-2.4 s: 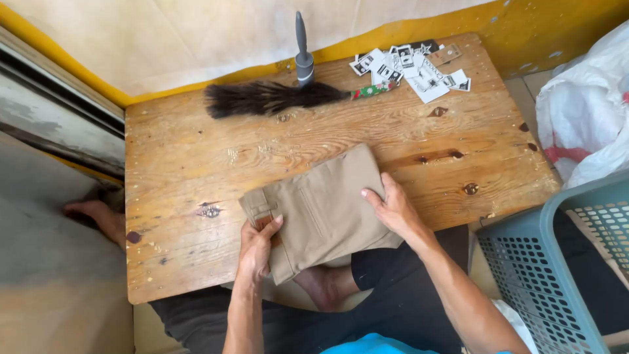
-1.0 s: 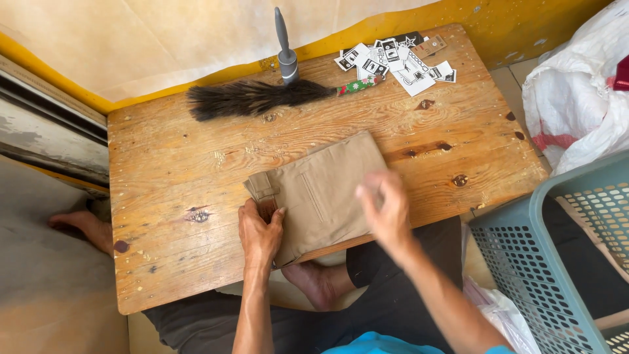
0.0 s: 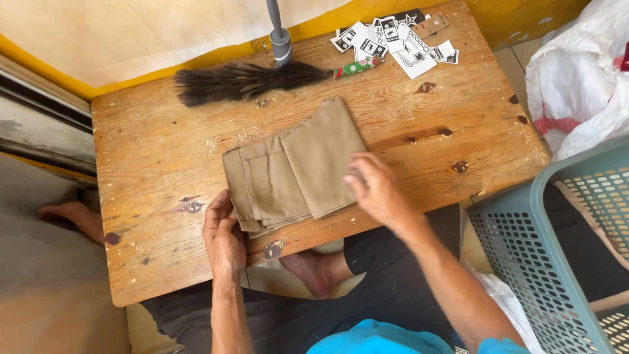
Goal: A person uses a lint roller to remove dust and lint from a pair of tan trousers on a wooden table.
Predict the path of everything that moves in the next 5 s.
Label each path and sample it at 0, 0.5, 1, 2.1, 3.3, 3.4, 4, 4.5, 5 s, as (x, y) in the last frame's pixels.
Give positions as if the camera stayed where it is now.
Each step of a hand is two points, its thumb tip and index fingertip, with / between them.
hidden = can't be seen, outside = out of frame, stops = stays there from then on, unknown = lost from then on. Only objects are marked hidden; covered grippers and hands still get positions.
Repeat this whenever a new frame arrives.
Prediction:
tan trousers: (295, 169) (303, 166) (318, 169) (324, 169) (339, 168) (343, 167) (355, 157) stops
left hand: (234, 215)/(225, 191) (255, 207)/(243, 194) (246, 211)/(235, 197) (242, 213)/(233, 199) (242, 211)/(235, 199) (243, 212)/(236, 199) (242, 211)/(235, 198) (233, 211)/(228, 199) (232, 210)/(228, 200)
right hand: (349, 178)/(349, 169) (334, 184)/(315, 168) (394, 148)/(398, 135) (291, 192)/(293, 187) (414, 175)/(395, 152) (426, 168)/(405, 151) (352, 179)/(349, 148) (323, 92)/(320, 80) (324, 89)/(314, 81)

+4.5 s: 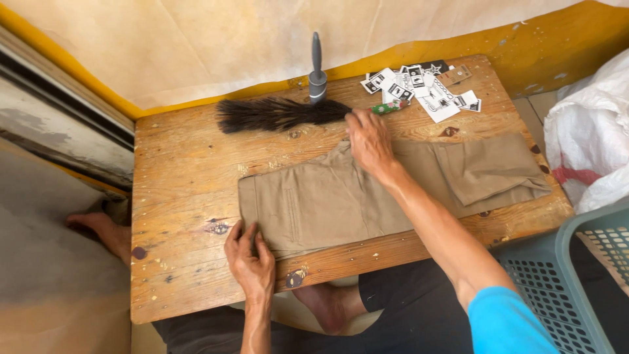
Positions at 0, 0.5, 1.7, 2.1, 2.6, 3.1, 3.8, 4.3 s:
gray lint roller: (317, 73) (317, 73) (347, 103) (330, 198) (309, 205) (279, 212) (267, 199) (270, 254)
left hand: (256, 236)/(253, 224) (255, 235)/(253, 224) (255, 234)/(252, 224) (257, 236)/(253, 225) (256, 237)/(249, 227) (243, 240)/(219, 229) (241, 241)/(217, 230) (211, 253)/(207, 231)
right hand: (350, 128)/(348, 117) (350, 125)/(341, 117) (364, 140)/(360, 117) (354, 225)/(346, 212) (335, 227)/(329, 217) (303, 234)/(298, 229) (287, 221)/(283, 213) (292, 279)/(287, 267)

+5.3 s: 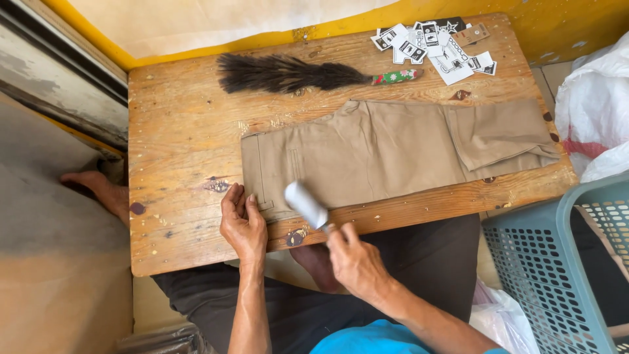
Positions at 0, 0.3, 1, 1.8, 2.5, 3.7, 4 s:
gray lint roller: (313, 213) (314, 189) (277, 181) (325, 172) (367, 137) (452, 186) (416, 181)
left hand: (251, 197)/(235, 185) (250, 197)/(233, 186) (251, 198)/(231, 185) (266, 189)/(255, 183) (255, 198)/(243, 190) (265, 187)/(249, 168) (286, 183)/(256, 162)
right hand: (330, 246)/(328, 234) (331, 216)/(328, 206) (302, 200)/(294, 196) (344, 199)/(343, 190) (365, 165)/(373, 163) (447, 215)/(455, 214) (426, 207)/(428, 209)

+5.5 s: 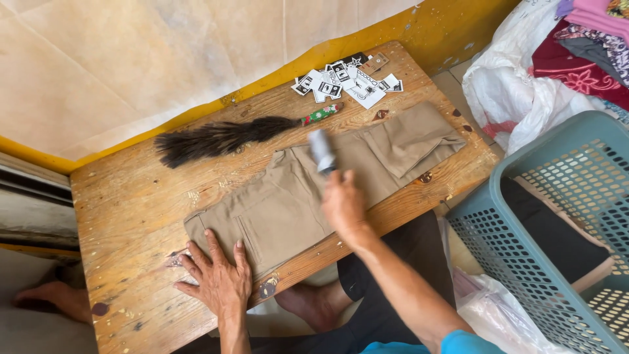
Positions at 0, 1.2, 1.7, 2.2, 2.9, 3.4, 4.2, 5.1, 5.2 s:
gray lint roller: (325, 161) (290, 209) (316, 206) (399, 185) (357, 208) (323, 202) (282, 188) (229, 250) (230, 226)
left hand: (238, 242)/(205, 231) (238, 241)/(206, 231) (238, 243)/(207, 233) (238, 243)/(206, 234) (227, 260)/(204, 245) (226, 264)/(201, 248) (225, 265)/(200, 250) (210, 267)/(185, 258) (210, 272)/(178, 263)
right hand: (330, 192)/(333, 182) (305, 229)/(308, 219) (329, 228)/(332, 224) (403, 211)/(411, 212) (367, 234)/(371, 234) (336, 224)/(342, 222) (295, 206)/(300, 201) (254, 256)/(251, 249) (253, 239)/(254, 233)

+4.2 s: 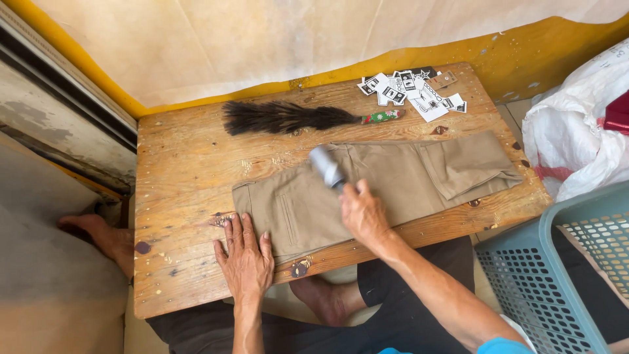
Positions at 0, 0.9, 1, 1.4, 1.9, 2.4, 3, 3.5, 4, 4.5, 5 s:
gray lint roller: (333, 176) (272, 222) (277, 200) (287, 185) (303, 198) (309, 234) (282, 254) (259, 191) (287, 171) (338, 193) (409, 156)
left hand: (265, 235)/(245, 215) (252, 234)/(229, 219) (249, 239)/(222, 223) (245, 240)/(220, 225) (245, 238)/(232, 227) (241, 240)/(231, 226) (188, 282)/(159, 271) (203, 269)/(164, 261) (251, 243)/(237, 231) (251, 244)/(240, 231) (305, 185)/(282, 163)
right hand: (341, 197)/(346, 193) (294, 234)/(293, 226) (296, 218)/(297, 212) (307, 204)/(309, 200) (327, 207)/(329, 204) (328, 231)/(328, 230) (304, 246)/(303, 245) (284, 199)/(282, 195) (301, 190)/(302, 187) (357, 208)/(360, 210) (414, 180)/(419, 176)

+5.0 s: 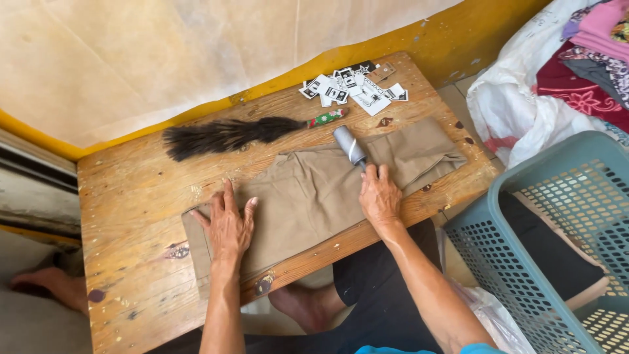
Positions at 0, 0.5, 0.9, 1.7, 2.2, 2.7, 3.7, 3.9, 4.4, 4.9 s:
tan trousers: (319, 195) (298, 209) (293, 213) (292, 211) (281, 218) (281, 220) (307, 212) stops
gray lint roller: (355, 153) (318, 178) (322, 184) (301, 242) (282, 237) (317, 215) (356, 191) (321, 212) (293, 207) (351, 186)
left hand: (255, 200)/(228, 182) (228, 221)/(211, 217) (247, 216)/(229, 197) (251, 190)/(240, 195) (219, 187)/(213, 189) (246, 203)/(222, 190) (247, 205)/(229, 193) (243, 208)/(234, 199) (245, 209)/(243, 188) (262, 213)/(252, 197)
right hand: (364, 176)/(368, 171) (328, 206)/(332, 194) (338, 210)/(338, 196) (331, 245)/(332, 243) (310, 247)/(307, 242) (347, 229)/(346, 225) (365, 215)/(371, 204) (339, 238)/(336, 235) (304, 238)/(302, 228) (354, 214)/(359, 215)

